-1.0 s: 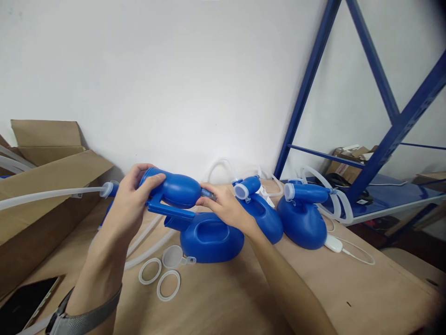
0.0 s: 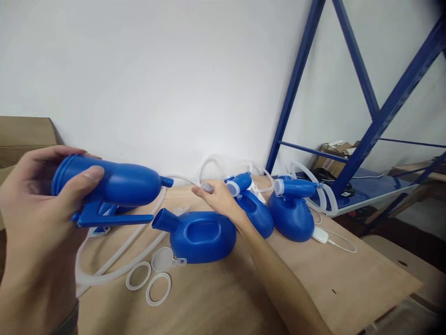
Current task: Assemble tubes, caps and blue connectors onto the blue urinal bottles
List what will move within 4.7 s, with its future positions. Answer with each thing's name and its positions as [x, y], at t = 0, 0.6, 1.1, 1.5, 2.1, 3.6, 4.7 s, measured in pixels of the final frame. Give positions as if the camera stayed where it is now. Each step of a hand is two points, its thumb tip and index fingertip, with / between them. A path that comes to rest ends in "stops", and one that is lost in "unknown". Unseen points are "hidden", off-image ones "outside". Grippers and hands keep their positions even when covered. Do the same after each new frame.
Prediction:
blue funnel connector with handle: [136, 192] [115, 197] [153, 193] [199, 232] [212, 253] [206, 271] [222, 281]
long translucent tube: [87, 278] [74, 275] stops
white plastic ring: [139, 275] [139, 275] [139, 275] [140, 273] [142, 269] [183, 264] [199, 289]
right hand: [189, 184]/[203, 193] [191, 198]/[199, 178] [183, 212]/[184, 170] [199, 239]/[192, 201] [218, 245]/[202, 247] [208, 248]/[196, 253] unknown

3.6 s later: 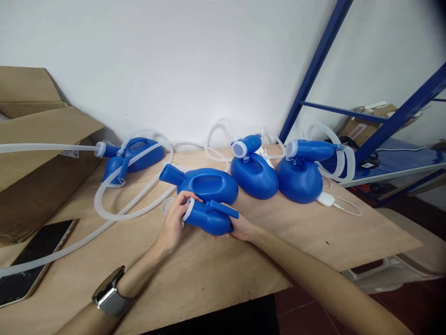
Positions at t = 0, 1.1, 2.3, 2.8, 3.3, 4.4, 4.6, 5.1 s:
blue funnel connector with handle: [209, 218] [223, 225] [239, 216] stops
white plastic ring: [188, 210] [202, 229] [223, 220] stops
white plastic ring: [170, 226] [170, 226] [167, 210] [161, 176] [165, 182] [169, 181] stops
translucent cap with tether: [169, 206] [169, 206] [169, 206] [169, 206] [169, 206] [169, 206] [169, 206] [176, 214]
left hand: [191, 203]/[197, 201] [217, 232]/[217, 208] [162, 216]/[179, 197] [163, 179]/[154, 180] [173, 185]/[170, 171] [174, 160]/[196, 160] [160, 159]/[179, 156] [182, 217]/[184, 197]

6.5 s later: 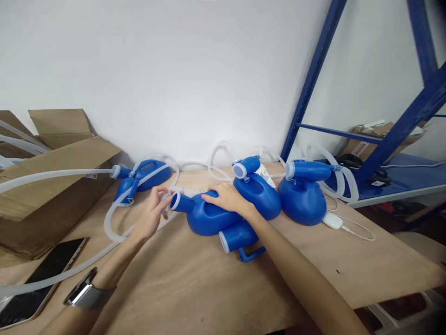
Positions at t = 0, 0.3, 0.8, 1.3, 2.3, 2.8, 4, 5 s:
blue funnel connector with handle: [239, 237] [239, 237] [239, 237] [239, 237] [239, 237] [239, 237] [239, 237] [244, 248]
translucent cap with tether: [167, 199] [177, 198] [180, 196] [181, 195] [184, 196] [186, 196] [184, 197] hidden
blue urinal bottle: [213, 214] [213, 216] [215, 214] [217, 217] [218, 218] [216, 219] [216, 218] [203, 202]
left hand: [169, 194]/[168, 189] [193, 203]/[180, 183] [192, 198]/[190, 181] [200, 203]/[184, 177] [197, 199]/[198, 186] [193, 196]/[193, 199] [192, 195]/[195, 195] [181, 180]/[184, 180]

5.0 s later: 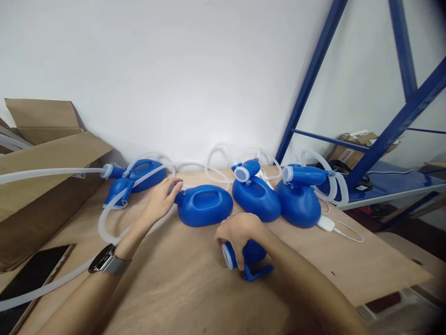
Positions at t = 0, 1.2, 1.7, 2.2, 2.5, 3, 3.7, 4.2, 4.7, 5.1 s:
blue funnel connector with handle: [247, 253] [223, 205] [225, 212] [226, 214] [226, 214] [226, 190] [216, 225] stops
long translucent tube: [103, 232] [103, 232] [103, 232] [75, 250] [107, 250] [84, 225] [70, 240] [82, 231] [76, 218] [88, 226]
white plastic ring: [227, 256] [220, 186] [219, 196] [219, 198] [219, 197] [227, 175] [205, 218] [209, 203] stops
left hand: [182, 183]/[184, 182] [188, 194]/[188, 181] [181, 196]/[182, 188] [165, 196]/[159, 195] [148, 175]/[138, 177] [188, 190]/[178, 171] [165, 182]/[168, 171] [182, 189]/[187, 186] [190, 189]/[187, 190] [190, 184]/[186, 189]
right hand: [243, 275]/[226, 251] [221, 196]/[212, 181] [222, 210]/[213, 196] [223, 212]/[213, 198] [223, 210]/[213, 195] [225, 190]/[228, 168] [209, 235]/[196, 212] [211, 220]/[202, 199] stops

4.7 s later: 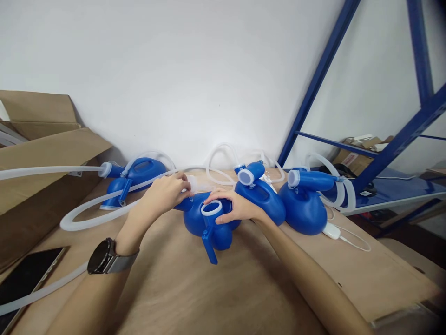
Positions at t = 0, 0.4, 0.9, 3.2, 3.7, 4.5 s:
blue funnel connector with handle: [217, 227] [217, 228] [217, 228] [184, 239] [217, 199] [226, 201]
long translucent tube: [66, 223] [80, 231] [97, 235] [78, 240] stops
white plastic ring: [211, 207] [210, 209] [211, 208] [158, 225] [200, 176] [212, 181]
translucent cap with tether: hidden hidden hidden [160, 164] [198, 174] [209, 177]
left hand: [191, 192]/[188, 193] [191, 186]/[186, 191] [173, 173]/[173, 181] [166, 162]/[168, 166] [189, 191]/[188, 187] [220, 203]/[221, 167]
right hand: [213, 225]/[203, 205] [212, 226]/[203, 205] [212, 225]/[204, 205] [164, 203]/[158, 209] [206, 166]/[192, 179] [217, 156]/[195, 174]

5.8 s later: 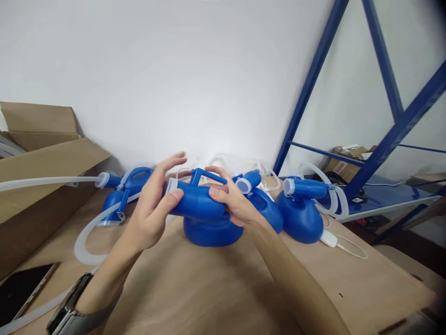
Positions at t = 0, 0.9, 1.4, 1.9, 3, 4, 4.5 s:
blue funnel connector with handle: [199, 201] [209, 217] [213, 217] [214, 215] [210, 207] [151, 189] [164, 212]
white plastic ring: [171, 195] [189, 224] hidden hidden [189, 206] [132, 183] hidden
translucent cap with tether: [169, 194] [186, 225] hidden hidden [184, 207] [129, 182] hidden
left hand: [181, 189]/[189, 170] [195, 215]/[207, 189] [200, 216]/[214, 197] [205, 213]/[214, 194] [204, 218]/[205, 180] [147, 173]/[142, 167] [171, 195]/[165, 199]
right hand: [206, 189]/[204, 169] [211, 182]/[214, 198] [216, 190]/[221, 197] [219, 192]/[225, 198] [214, 182]/[212, 189] [209, 216]/[202, 198] [204, 197]/[195, 202]

